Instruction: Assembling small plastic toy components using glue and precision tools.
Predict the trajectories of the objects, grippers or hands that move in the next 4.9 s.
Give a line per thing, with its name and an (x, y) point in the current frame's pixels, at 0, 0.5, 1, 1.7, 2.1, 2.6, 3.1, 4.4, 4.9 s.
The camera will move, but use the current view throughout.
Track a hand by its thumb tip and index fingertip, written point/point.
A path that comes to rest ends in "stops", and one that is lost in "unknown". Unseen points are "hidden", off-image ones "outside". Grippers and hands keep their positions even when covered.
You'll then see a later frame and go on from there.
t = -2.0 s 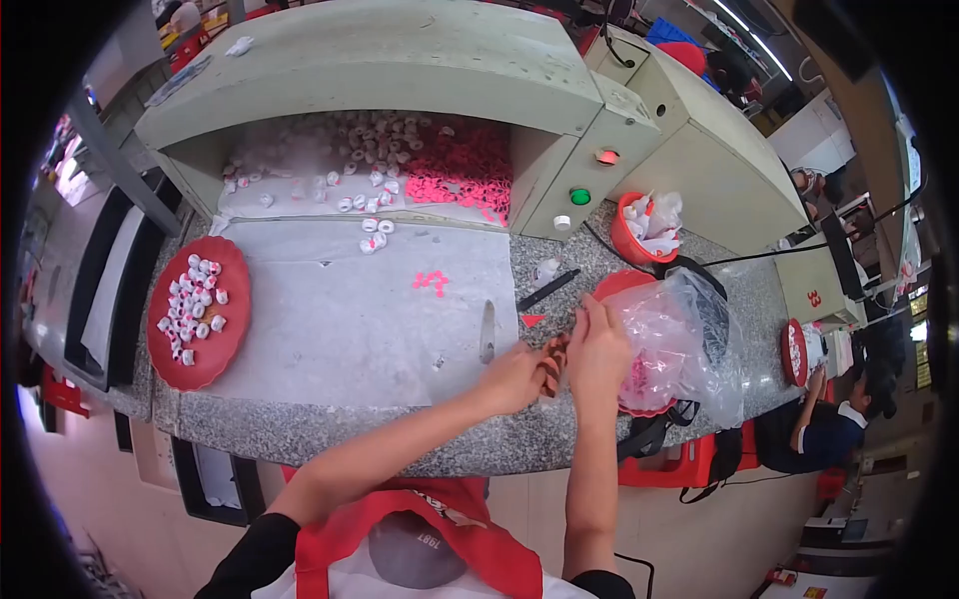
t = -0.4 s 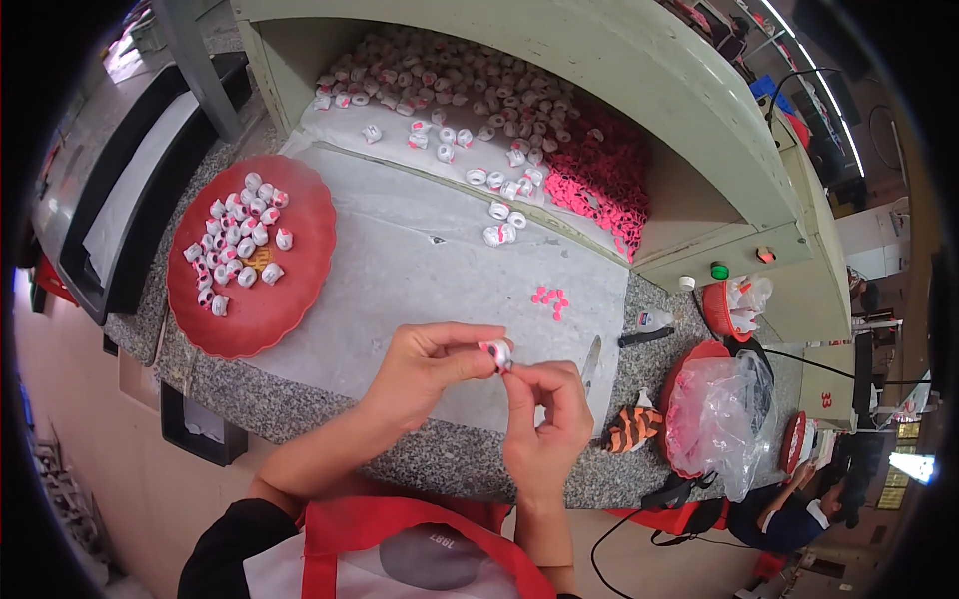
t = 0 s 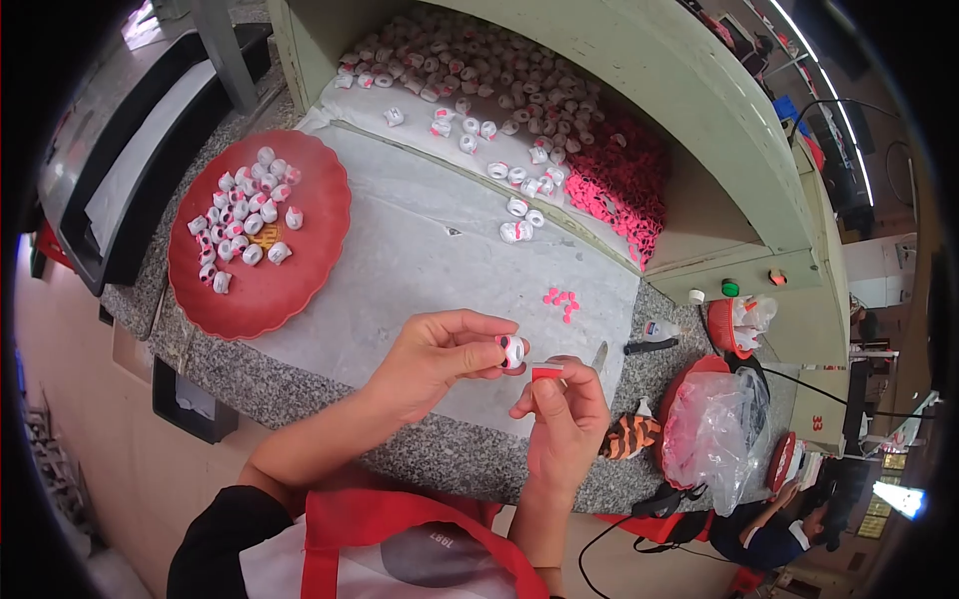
small red scraper blade: (547, 373) (548, 378) (506, 379) (528, 394) (520, 381) (509, 365) (560, 364) (629, 400) (629, 400)
black utility knife: (650, 346) (650, 346) (650, 346) (650, 346) (650, 346) (650, 346) (650, 346) (680, 365) (591, 395)
left hand: (492, 345)/(509, 323) (484, 327)/(506, 317) (498, 342)/(512, 344) (506, 345)/(517, 350) (497, 352)/(512, 339) (494, 347)/(512, 342) (501, 348)/(526, 325) (496, 359)/(522, 340) (499, 358)/(520, 340)
right hand: (545, 378)/(550, 363) (540, 384)/(551, 380) (504, 384)/(526, 375) (535, 383)/(544, 378) (511, 364)/(525, 371) (524, 356)/(524, 364) (578, 348)/(568, 346) (672, 373)/(669, 371) (573, 438)/(584, 401)

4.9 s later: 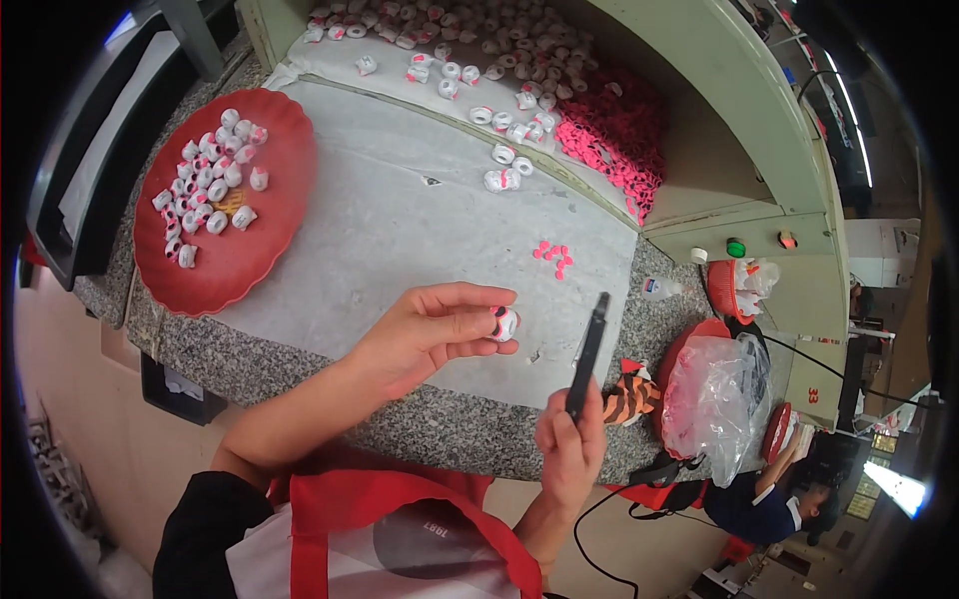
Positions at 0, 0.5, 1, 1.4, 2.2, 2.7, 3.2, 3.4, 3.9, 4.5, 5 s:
white toy head with pink and black eyes: (503, 323) (497, 344) (499, 339) (501, 334) (497, 375) (499, 383) (493, 405) stops
black utility knife: (587, 359) (525, 356) (514, 368) (575, 384) (535, 385) (567, 399) (577, 398) (576, 400) (579, 401) stops
left hand: (484, 318)/(507, 297) (504, 349)/(522, 332) (511, 369)/(528, 357) (489, 322)/(523, 310) (490, 355)/(514, 351) (494, 364)/(515, 364) (495, 383)/(512, 389) stops
right hand: (567, 407)/(579, 366) (533, 410)/(550, 374) (505, 417)/(489, 412) (580, 385)/(574, 348) (471, 398)/(537, 384) (475, 408)/(541, 401) (479, 428)/(548, 407) (478, 426)/(547, 408) (478, 419)/(554, 409) stops

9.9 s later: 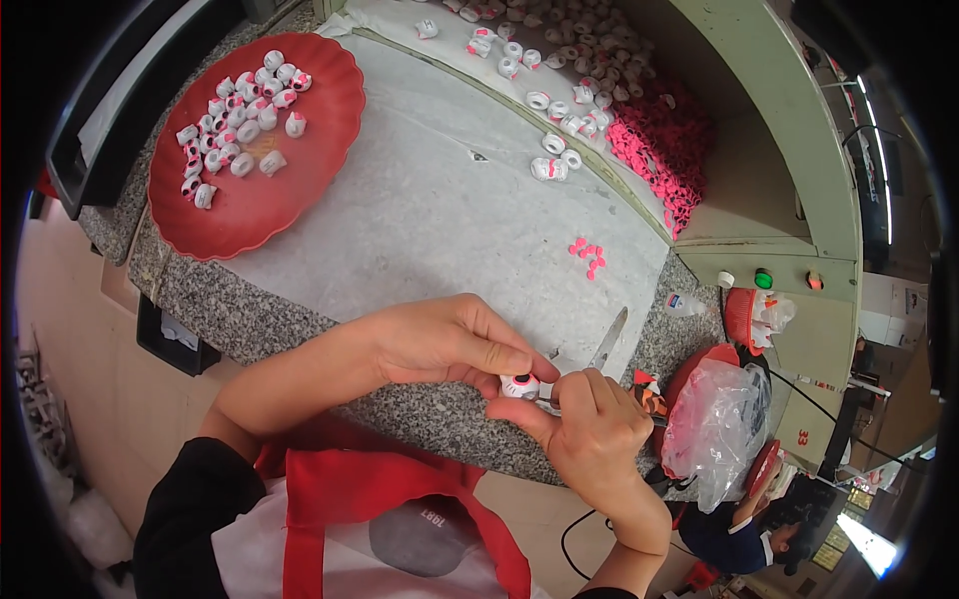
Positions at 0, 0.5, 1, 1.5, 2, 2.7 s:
white toy head with pink and black eyes: (520, 385) (528, 361) (537, 340) (534, 343) (535, 349) (518, 396)
black utility knife: (590, 401) (579, 396) (561, 370) (556, 370) (565, 375) (595, 393)
left hand: (523, 360)/(542, 369) (523, 349)/(548, 351) (519, 348)/(542, 320) (513, 349)/(538, 321) (518, 338)/(542, 319) (527, 371)/(536, 387)
right hand: (500, 411)/(569, 408) (506, 397)/(575, 398) (499, 367)/(548, 373) (500, 363)/(550, 375) (500, 378)/(560, 378) (507, 425)/(569, 400)

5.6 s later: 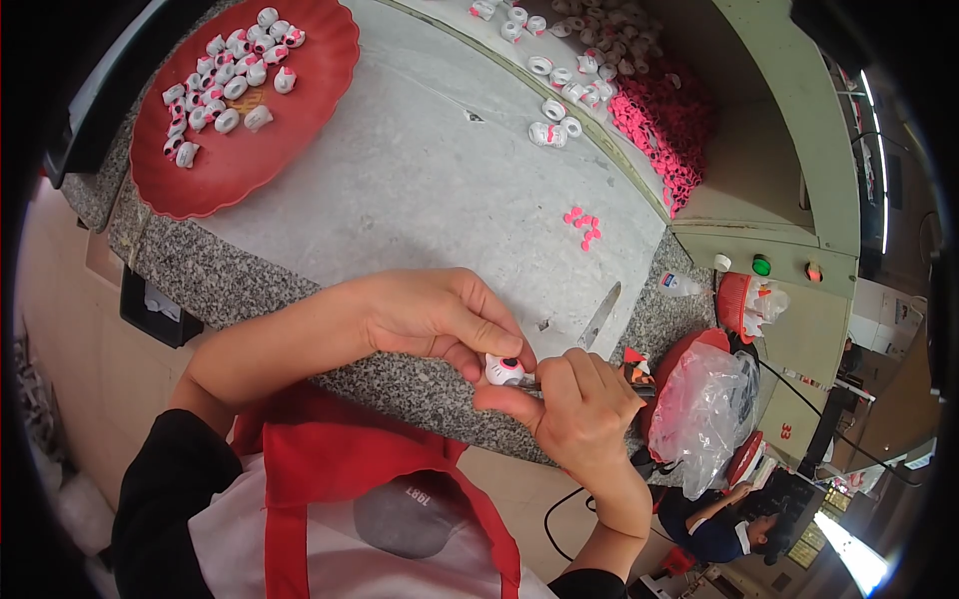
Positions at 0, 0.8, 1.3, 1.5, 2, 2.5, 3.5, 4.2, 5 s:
white toy head with pink and black eyes: (503, 368) (508, 373) (512, 365) (518, 363) (517, 359) (517, 358) (517, 351) (502, 288) hidden
black utility knife: (587, 388) (586, 392) (587, 395) (580, 390) (579, 385) (579, 387) (586, 386) (482, 426) (687, 326)
left hand: (512, 345)/(526, 362) (515, 350)/(532, 359) (512, 344)/(530, 348) (513, 343)/(533, 340) (513, 342)/(532, 338) (514, 335)/(532, 335) (510, 324)/(533, 327) (497, 266)/(520, 261) outside
right hand: (479, 399)/(559, 393) (491, 402)/(562, 389) (493, 401)/(561, 387) (497, 395)/(567, 380) (492, 387)/(569, 385) (490, 384)/(566, 389) (491, 379)/(563, 383) (503, 451)/(482, 406) (641, 356)/(658, 347)

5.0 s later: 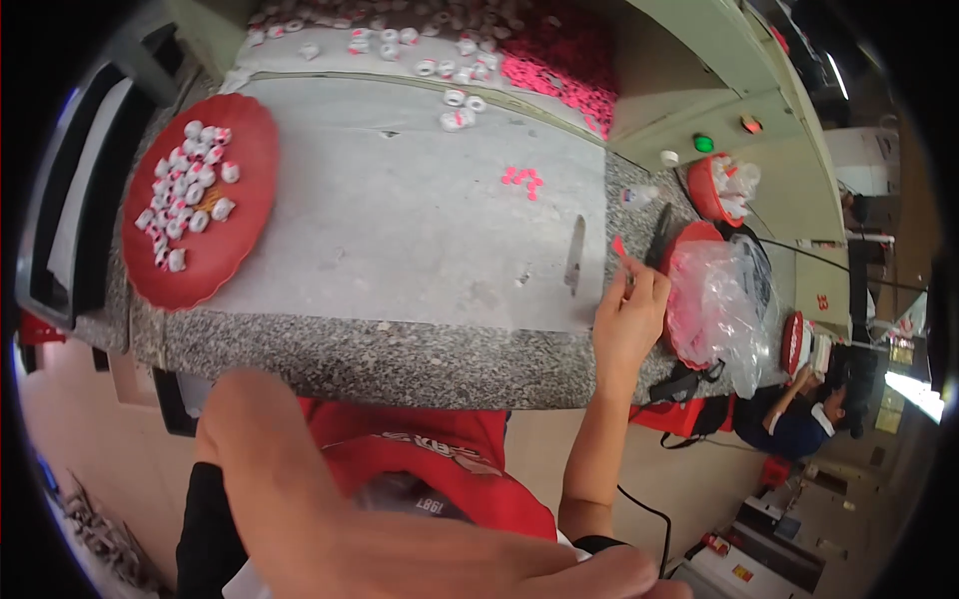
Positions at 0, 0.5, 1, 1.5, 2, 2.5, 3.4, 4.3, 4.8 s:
small clear glue bottle: (640, 196) (643, 199) (619, 224) (625, 216) (621, 227) (620, 210) (606, 203) (522, 180) (521, 181)
white toy head: hidden hidden hidden hidden hidden (508, 41) (488, 267) (437, 211) (436, 192)
bunch of white toy heads: hidden hidden hidden (443, 79) (412, 106) stops
left hand: outside (202, 223)/(211, 183) outside (448, 58)/(456, 39) (553, 22)/(552, 10) (509, 43)/(507, 29) (493, 277)/(498, 258) (443, 227)/(452, 187) (437, 205)/(433, 167)
right hand: (631, 273)/(644, 259) (628, 197)/(652, 197) (606, 222)/(617, 214) (607, 220)/(620, 210) (606, 231)/(617, 218) (600, 208)/(618, 198) (594, 206)/(611, 200) (514, 190)/(528, 178) (517, 187)/(526, 174)

